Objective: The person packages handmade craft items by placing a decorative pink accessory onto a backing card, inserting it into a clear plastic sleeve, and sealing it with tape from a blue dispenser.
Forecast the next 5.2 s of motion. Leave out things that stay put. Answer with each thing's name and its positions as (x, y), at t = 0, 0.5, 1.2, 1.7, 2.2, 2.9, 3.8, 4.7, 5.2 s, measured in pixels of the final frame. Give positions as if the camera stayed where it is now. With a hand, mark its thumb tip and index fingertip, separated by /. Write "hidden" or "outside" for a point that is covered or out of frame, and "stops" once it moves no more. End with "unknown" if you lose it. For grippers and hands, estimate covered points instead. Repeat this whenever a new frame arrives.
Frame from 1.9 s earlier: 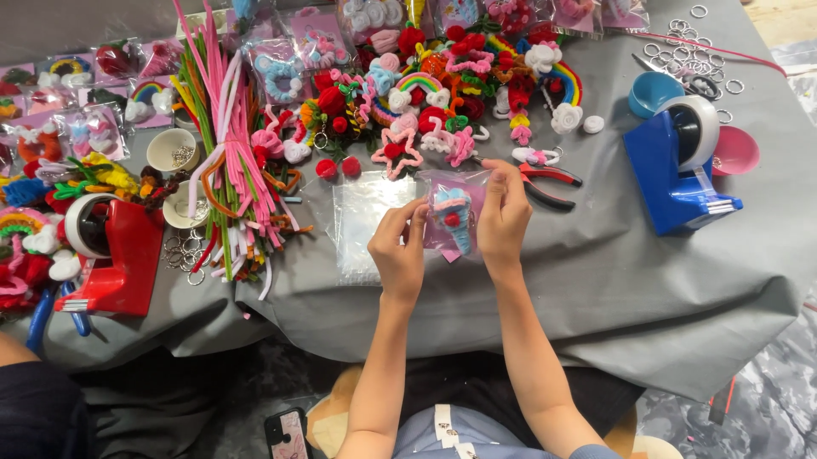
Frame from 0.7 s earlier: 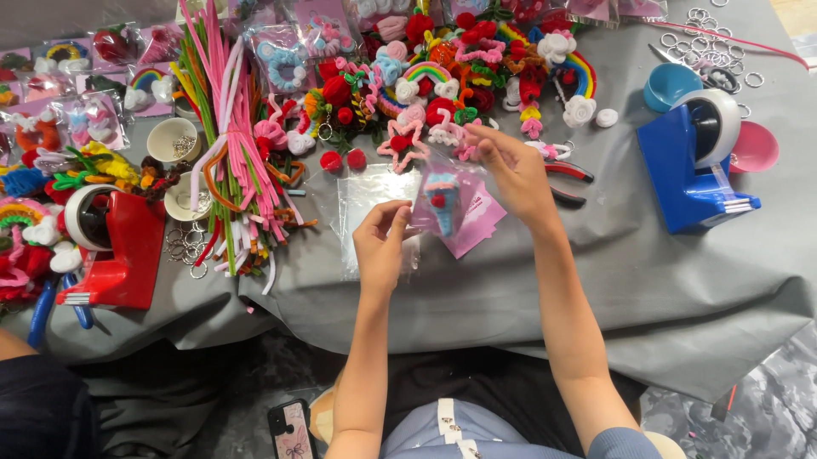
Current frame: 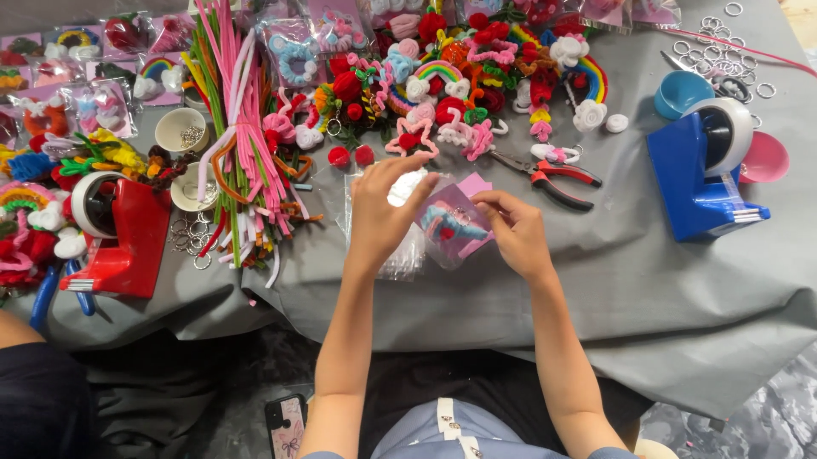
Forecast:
bagged blue ice cream charm on pink card: (452, 226) (450, 222) (477, 196) (477, 196) (475, 199) (461, 187) (448, 211) (448, 216) (450, 219)
left hand: (439, 178)/(430, 160) (436, 156)/(435, 165) (454, 205)/(445, 202) (442, 199)/(440, 196) (449, 205)/(434, 185) (438, 199)/(435, 173) (410, 190)/(423, 182) (399, 190)/(422, 178) (405, 192)/(428, 191)
right hand: (479, 202)/(472, 200) (478, 208)/(480, 203) (519, 199)/(521, 200) (523, 202)/(526, 202) (521, 207)/(522, 206) (468, 220)/(476, 196) (464, 236)/(461, 218) (490, 217)/(485, 199) (493, 215)/(484, 202)

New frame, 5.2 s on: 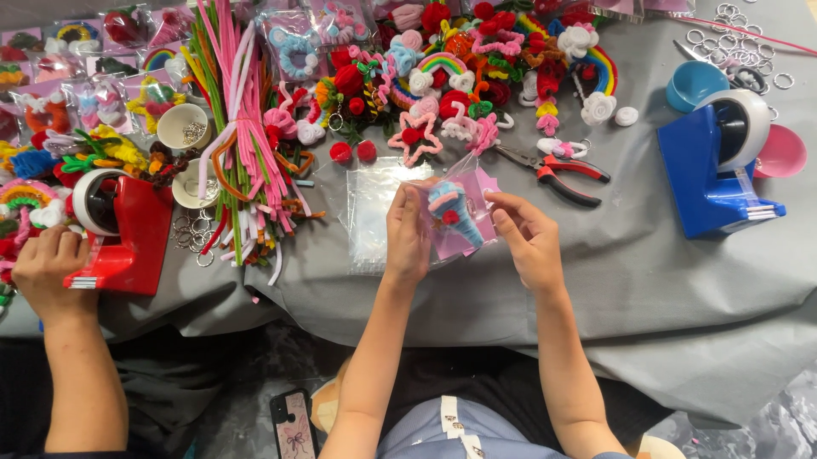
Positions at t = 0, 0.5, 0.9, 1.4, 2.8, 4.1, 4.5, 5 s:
bagged blue ice cream charm on pink card: (454, 214) (460, 207) (563, 17) outside hidden outside stops
pink printed backing card: (471, 222) (471, 222) (471, 222) (471, 222) (471, 222) (461, 86) (463, 93) (460, 110)
clear plastic sleeve: (386, 217) (386, 217) (386, 217) (386, 217) (386, 217) (446, 112) (446, 114) (452, 119)
left hand: (408, 187)/(432, 185) (405, 188)/(424, 166) (342, 183)/(347, 170) (348, 183)/(350, 173) (355, 187)/(310, 156) (428, 124)/(426, 121) (428, 124)/(426, 125) (428, 128)/(427, 127)
right hand: (499, 210)/(490, 196) (491, 215)/(493, 196) (597, 38)/(601, 25) outside (484, 207)/(501, 168) (477, 113)/(493, 71) (479, 118)/(496, 80) (479, 125)/(485, 94)

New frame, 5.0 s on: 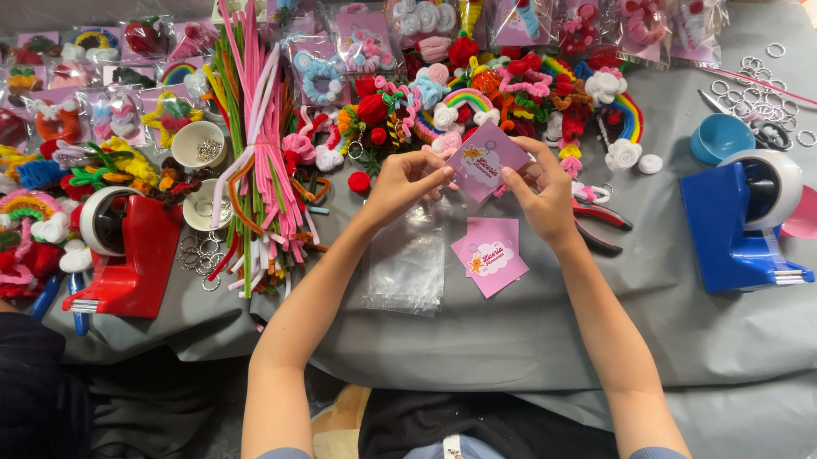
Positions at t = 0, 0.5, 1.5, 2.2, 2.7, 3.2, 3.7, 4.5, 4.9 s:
pink printed backing card: (488, 161) (485, 167) (459, 191) (448, 210) (448, 215) (450, 219) (448, 219) (469, 185) (470, 186)
clear plastic sleeve: (477, 167) (479, 171) (457, 198) (448, 212) (449, 216) (450, 219) (448, 217) (471, 177) (472, 175)
left hand: (452, 173)/(450, 171) (454, 175)/(453, 172) (458, 181)/(455, 180) (459, 187)/(457, 186) (463, 187)/(462, 185) (466, 192)/(466, 191) (463, 190)/(464, 186) (446, 153)/(463, 155) (455, 182)/(460, 167)
right hand: (504, 172)/(512, 142) (504, 176)/(508, 147) (486, 190)/(485, 173) (481, 202)/(474, 191) (478, 204)/(471, 195) (482, 208)/(475, 200) (481, 199)/(468, 200) (494, 184)/(498, 162) (494, 184)/(499, 163)

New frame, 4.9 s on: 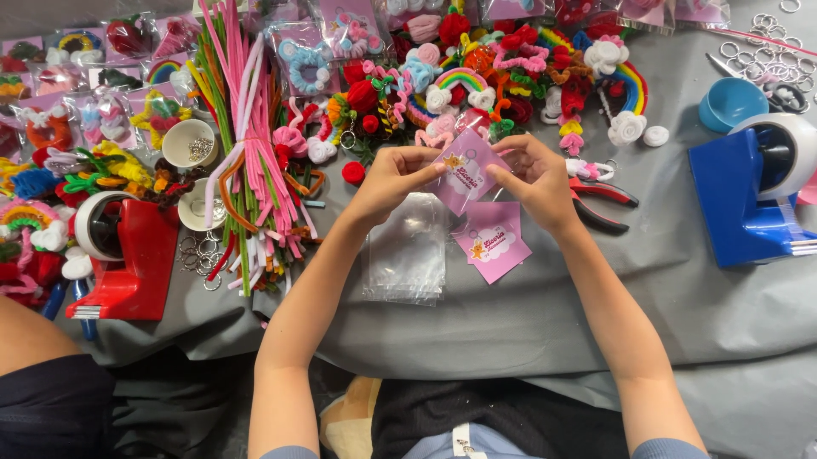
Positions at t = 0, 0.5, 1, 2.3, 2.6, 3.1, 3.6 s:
pink printed backing card: (465, 171) (466, 175) (469, 174) (467, 184) (467, 183) (462, 188) (468, 264)
clear plastic sleeve: (466, 159) (467, 162) (469, 159) (471, 153) (471, 151) (472, 168) (483, 242)
left hand: (451, 167)/(455, 152) (445, 171)/(452, 158) (442, 165)/(453, 156) (439, 164)/(451, 154) (440, 163)/(451, 154) (427, 139)/(442, 139) (470, 441)/(550, 375)
right hand: (491, 167)/(495, 145) (498, 164)/(499, 150) (500, 160)/(501, 146) (497, 163)/(495, 150) (496, 164)/(495, 151) (497, 157)/(515, 124) (512, 152)/(532, 128)

